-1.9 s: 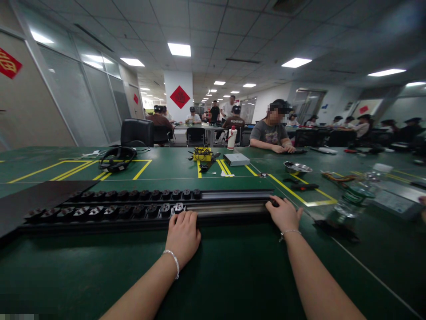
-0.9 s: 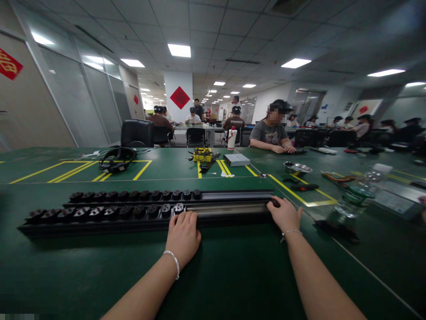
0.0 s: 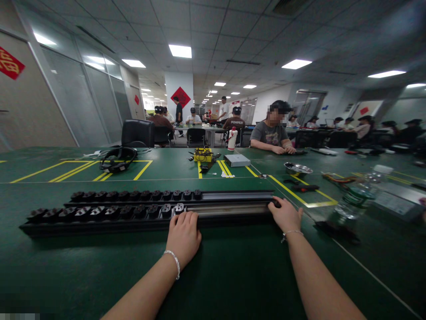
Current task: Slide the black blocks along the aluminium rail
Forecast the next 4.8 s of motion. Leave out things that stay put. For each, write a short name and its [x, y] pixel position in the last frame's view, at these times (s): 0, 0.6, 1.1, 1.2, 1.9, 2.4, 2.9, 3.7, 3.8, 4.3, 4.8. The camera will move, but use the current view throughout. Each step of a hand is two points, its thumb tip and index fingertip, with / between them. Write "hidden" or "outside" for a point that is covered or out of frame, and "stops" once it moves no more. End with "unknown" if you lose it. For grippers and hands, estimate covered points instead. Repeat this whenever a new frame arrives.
right hand: [271, 203]/[271, 199] [271, 204]/[272, 199] [272, 203]/[273, 198] [272, 203]/[273, 198] [272, 204]/[275, 201] [274, 203]/[277, 197] [275, 203]/[276, 199] [276, 203]/[281, 202] stops

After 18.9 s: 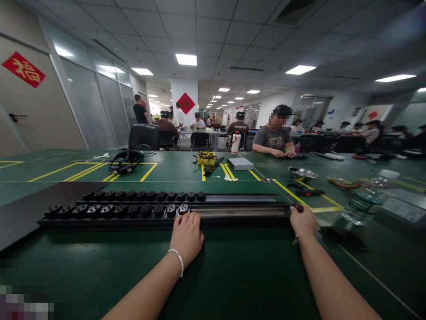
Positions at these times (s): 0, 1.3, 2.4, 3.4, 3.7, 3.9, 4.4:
black sliding block: [299, 208] [299, 209] [300, 209] [300, 209] [307, 211] [307, 211] [314, 213]
right hand: [292, 207]/[295, 206] [292, 207]/[295, 207] [292, 208]/[296, 208] [292, 208]/[296, 207] [297, 209]/[303, 209] [300, 210]/[305, 210] [306, 211]/[311, 212]

